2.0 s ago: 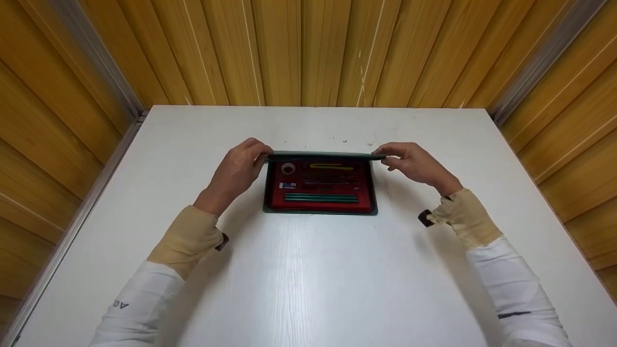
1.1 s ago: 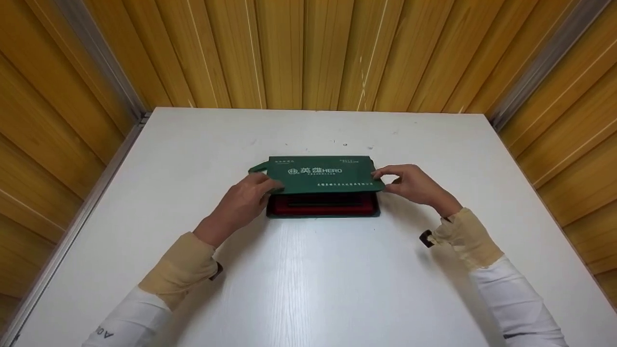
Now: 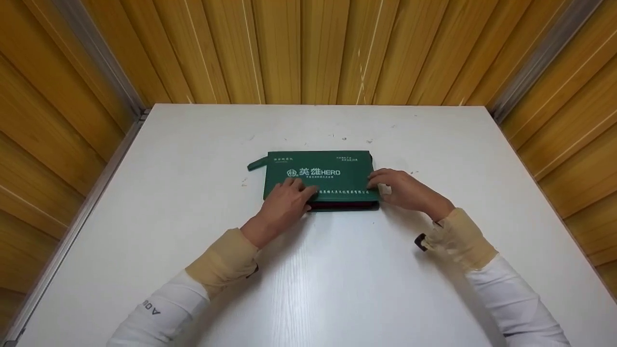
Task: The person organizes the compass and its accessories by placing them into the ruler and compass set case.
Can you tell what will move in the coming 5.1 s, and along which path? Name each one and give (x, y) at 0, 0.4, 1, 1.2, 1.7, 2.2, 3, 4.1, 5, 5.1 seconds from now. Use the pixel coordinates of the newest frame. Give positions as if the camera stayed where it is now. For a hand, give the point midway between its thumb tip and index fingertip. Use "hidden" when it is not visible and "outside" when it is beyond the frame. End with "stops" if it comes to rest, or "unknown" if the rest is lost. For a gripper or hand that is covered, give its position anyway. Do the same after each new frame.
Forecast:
right hand: (379, 195) (380, 197) (384, 161) (379, 157) (373, 157) (376, 159) (386, 173) (389, 215) (345, 214) (341, 214)

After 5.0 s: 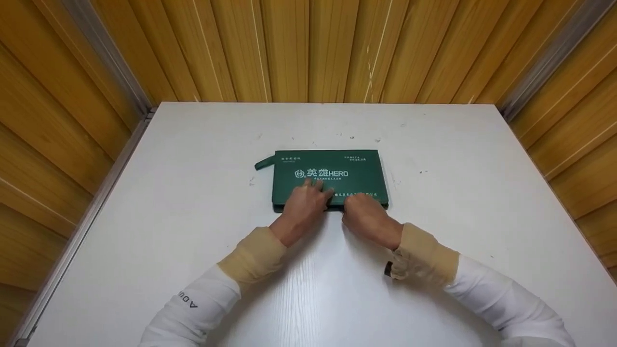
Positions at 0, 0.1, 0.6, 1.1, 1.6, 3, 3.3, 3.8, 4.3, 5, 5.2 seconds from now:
left hand: (330, 197) (330, 197) (331, 198) (330, 198) (332, 202) (330, 211) (329, 212) (310, 214) (279, 209) (264, 205) (263, 200)
right hand: (353, 215) (350, 214) (339, 214) (345, 215) (365, 202) stops

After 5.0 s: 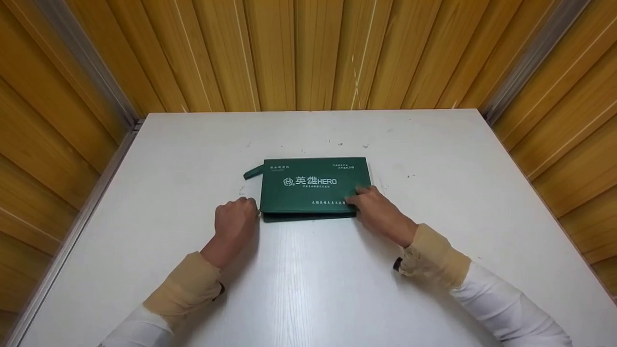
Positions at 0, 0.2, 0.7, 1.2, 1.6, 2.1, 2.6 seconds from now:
left hand: (254, 214) (252, 209) (256, 198) (259, 184) (258, 173) (257, 173) unknown

